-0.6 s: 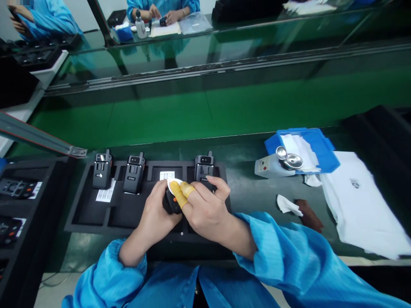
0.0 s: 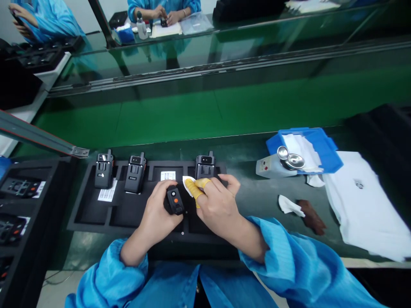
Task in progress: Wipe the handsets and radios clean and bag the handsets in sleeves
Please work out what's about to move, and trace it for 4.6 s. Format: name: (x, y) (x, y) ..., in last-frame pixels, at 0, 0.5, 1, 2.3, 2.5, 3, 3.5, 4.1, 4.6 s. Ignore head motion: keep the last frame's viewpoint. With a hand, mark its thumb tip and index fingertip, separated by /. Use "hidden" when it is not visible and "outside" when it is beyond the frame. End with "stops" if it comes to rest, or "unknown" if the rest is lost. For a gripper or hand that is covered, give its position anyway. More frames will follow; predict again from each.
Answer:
black radio with belt clip and orange button: (174, 201) (173, 204) (178, 202) (173, 204) (175, 204) (174, 200) (167, 172) (154, 175) (154, 175)
black radio with belt clip and orange button: (135, 174) (135, 174) (135, 174) (135, 174) (135, 174) (135, 174) (135, 174) (135, 167) (129, 197)
small white wipe: (187, 183) (173, 197) (180, 197) (173, 198) (178, 198) (193, 187) (195, 189) (191, 187) (144, 179)
left hand: (173, 208)/(177, 186) (177, 208)/(178, 187) (175, 210)/(180, 186) (175, 210)/(178, 188) (174, 212)/(179, 187) (173, 209)/(178, 186) (176, 178)/(162, 158) (146, 168)/(131, 157) (135, 202)/(131, 181)
right hand: (202, 190)/(193, 193) (192, 197)/(172, 203) (200, 198)/(179, 202) (193, 200)/(177, 205) (198, 199)/(180, 204) (211, 192)/(189, 187) (212, 194)/(198, 196) (209, 193)/(191, 192) (156, 183)/(141, 182)

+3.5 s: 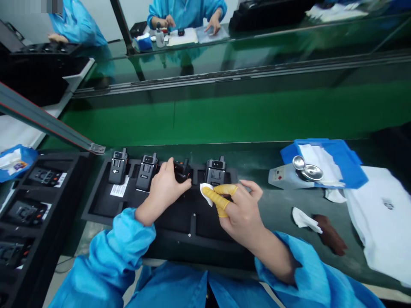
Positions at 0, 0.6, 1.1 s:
black radio with belt clip and orange button: (180, 172) (168, 174) (168, 174)
black radio with belt clip and orange button: (146, 172) (147, 166) (140, 194)
small white wipe: (205, 192) (202, 189) (157, 177)
left hand: (187, 180)/(174, 160) (157, 168)/(144, 156) (146, 199)/(144, 179)
right hand: (223, 198)/(208, 199) (220, 197)/(202, 194) (168, 182)/(154, 180)

